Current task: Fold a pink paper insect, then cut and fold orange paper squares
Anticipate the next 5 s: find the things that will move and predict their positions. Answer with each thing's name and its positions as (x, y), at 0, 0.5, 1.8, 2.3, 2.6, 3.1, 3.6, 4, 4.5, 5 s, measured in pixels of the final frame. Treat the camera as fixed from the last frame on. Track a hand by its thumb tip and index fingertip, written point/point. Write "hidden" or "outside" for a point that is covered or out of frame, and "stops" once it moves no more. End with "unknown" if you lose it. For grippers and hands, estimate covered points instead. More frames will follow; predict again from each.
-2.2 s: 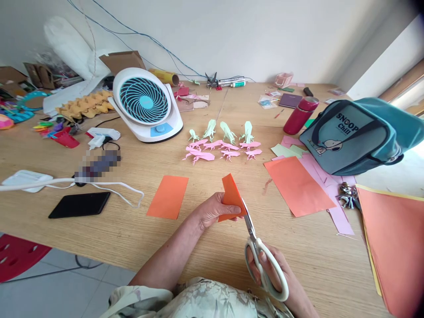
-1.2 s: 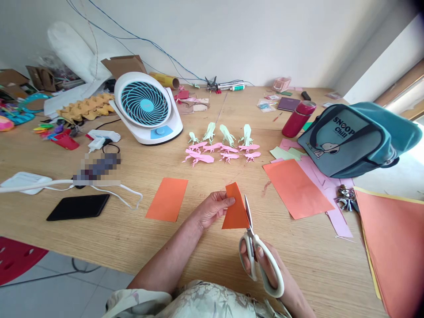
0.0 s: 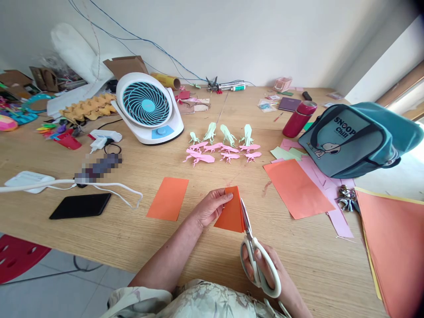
white-handled scissors: (250, 240) (250, 237) (249, 234) (247, 234) (248, 232) (248, 229) (248, 228) (254, 225) (270, 228) (268, 214)
folded orange paper triangle: (231, 215) (233, 220) (233, 217) (232, 217) (232, 218) (233, 217) (233, 219) (233, 220) (228, 210) (223, 203)
small orange paper strip: hidden hidden hidden hidden hidden hidden hidden (247, 215) (232, 188) (233, 192)
left hand: (234, 196)/(236, 196) (238, 202)/(240, 202) (238, 200)/(239, 202) (238, 199)/(239, 202) (238, 198)/(238, 202) (239, 201)/(238, 204) (240, 202)/(239, 205) (240, 203)/(240, 204) (236, 197)/(232, 195) (226, 190)/(222, 178)
right hand: (252, 248)/(246, 263) (254, 244)/(242, 258) (254, 241)/(238, 252) (252, 241)/(237, 251) (251, 237)/(234, 247) (251, 234)/(236, 244) (249, 233)/(239, 246) (255, 230)/(248, 254) (265, 238)/(272, 248) (266, 222)/(274, 227)

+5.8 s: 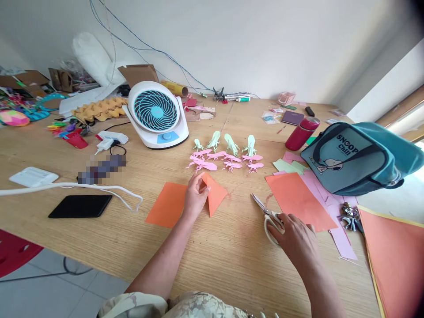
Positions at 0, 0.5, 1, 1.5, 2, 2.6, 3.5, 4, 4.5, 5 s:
folded orange paper triangle: (216, 195) (210, 190) (232, 205) (237, 210) (245, 210) (245, 211) (240, 207) (236, 210) stops
left hand: (208, 187)/(206, 172) (204, 186)/(205, 170) (225, 196)/(224, 184) (230, 202)/(229, 190) (249, 225)/(246, 217) (231, 199)/(228, 203) (223, 190)/(226, 195) (224, 191)/(226, 196) (225, 196)/(229, 193) (220, 197)/(223, 187)
right hand: (270, 223)/(275, 224) (271, 222)/(273, 217) (271, 221)/(272, 215) (250, 224)/(249, 214) (242, 229)/(242, 226) (248, 227)/(252, 234) (252, 224)/(252, 229) (255, 224)/(253, 219) stops

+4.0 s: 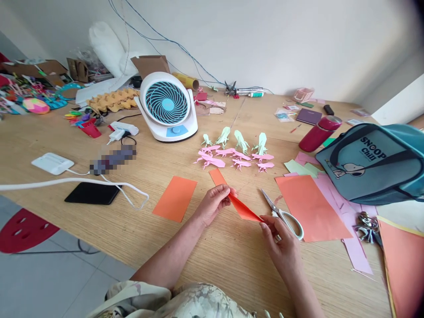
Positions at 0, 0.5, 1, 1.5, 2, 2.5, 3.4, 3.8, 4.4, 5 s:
folded orange paper triangle: (243, 209) (243, 214) (242, 212) (246, 208) (246, 208) (246, 208) (247, 206) (249, 187) (255, 184) (255, 184)
orange rectangular paper sheet: (175, 199) (175, 199) (175, 199) (180, 197) (183, 192) (182, 192) (192, 215) (208, 207) (243, 220) (246, 217)
left hand: (233, 189)/(234, 194) (233, 194)/(238, 192) (227, 194)/(231, 184) (181, 197)/(164, 183) (189, 203)/(173, 189) (187, 202)/(174, 192) (195, 193)/(193, 195) (208, 195)/(207, 195) (238, 216)/(238, 203) (222, 197)/(225, 183)
right hand: (263, 225)/(260, 220) (265, 225)/(263, 218) (262, 224)/(261, 221) (264, 220)/(265, 213) (267, 224)/(263, 216) (264, 226)/(259, 219) (249, 230)/(244, 215) (248, 212)/(246, 196) (256, 234)/(253, 221) (256, 234)/(255, 225)

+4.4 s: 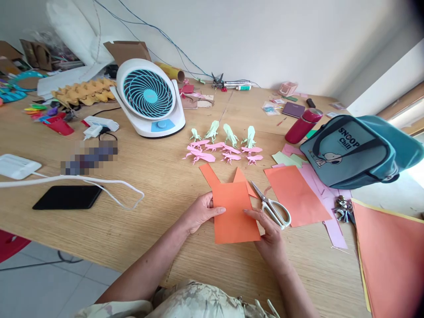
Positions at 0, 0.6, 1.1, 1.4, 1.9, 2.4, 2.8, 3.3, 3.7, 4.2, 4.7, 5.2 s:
orange rectangular paper sheet: (235, 212) (238, 209) (236, 204) (239, 211) (248, 207) (232, 196) (234, 199) (235, 208) (235, 208) (239, 218) (246, 217) (245, 218)
left hand: (229, 209)/(229, 196) (212, 191)/(216, 178) (215, 195)/(221, 190) (215, 197)/(220, 188) (243, 242)/(245, 204) (216, 196)/(221, 195) (219, 197)/(222, 194) (220, 199)/(224, 197) (219, 199)/(217, 183) (226, 205)/(229, 203) (231, 206)/(246, 213) (241, 212)/(239, 214)
right hand: (247, 225)/(244, 213) (247, 225)/(246, 216) (247, 225)/(243, 210) (252, 222)/(248, 214) (258, 224)/(249, 210) (260, 210)/(273, 193) (263, 213)/(258, 201) (255, 219)/(246, 211) (249, 225)/(246, 223) (248, 227)/(249, 226) (250, 221)/(253, 222) (252, 224)/(254, 220)

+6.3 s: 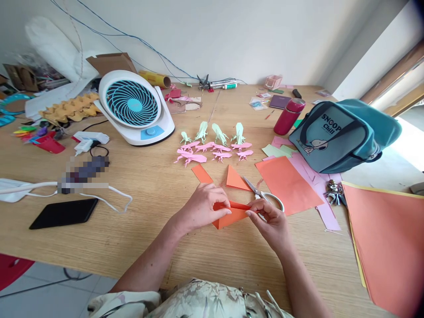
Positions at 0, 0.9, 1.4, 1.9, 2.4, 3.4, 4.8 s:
orange rectangular paper sheet: (231, 215) (240, 215) (245, 214) (246, 216) (245, 216) (245, 218) (225, 227)
left hand: (230, 212)/(228, 212) (237, 214)/(235, 220) (239, 221)/(234, 226) (239, 221)/(235, 228) (238, 221)/(234, 229) (241, 223)/(234, 231) (224, 216)/(222, 218)
right hand: (247, 212)/(250, 214) (250, 210)/(248, 209) (254, 211)/(251, 205) (257, 210)/(256, 211) (257, 211)/(255, 210) (258, 210)/(258, 212) (251, 226)/(245, 227)

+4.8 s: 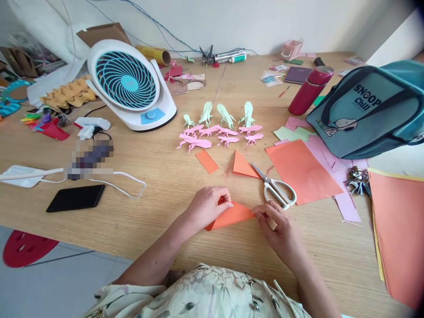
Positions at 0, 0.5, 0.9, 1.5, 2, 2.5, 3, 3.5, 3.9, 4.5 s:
left hand: (230, 204)/(228, 206) (231, 206)/(229, 201) (231, 218)/(234, 212) (225, 232)/(240, 220) (223, 232)/(242, 219) (223, 234)/(241, 219) (230, 253)/(240, 219) (229, 253)/(240, 219) unknown
right hand: (259, 215)/(252, 216) (258, 221)/(247, 216) (258, 221)/(247, 216) (258, 221)/(248, 218) (261, 232)/(248, 217) (264, 239)/(252, 219) (257, 238)/(248, 219) stops

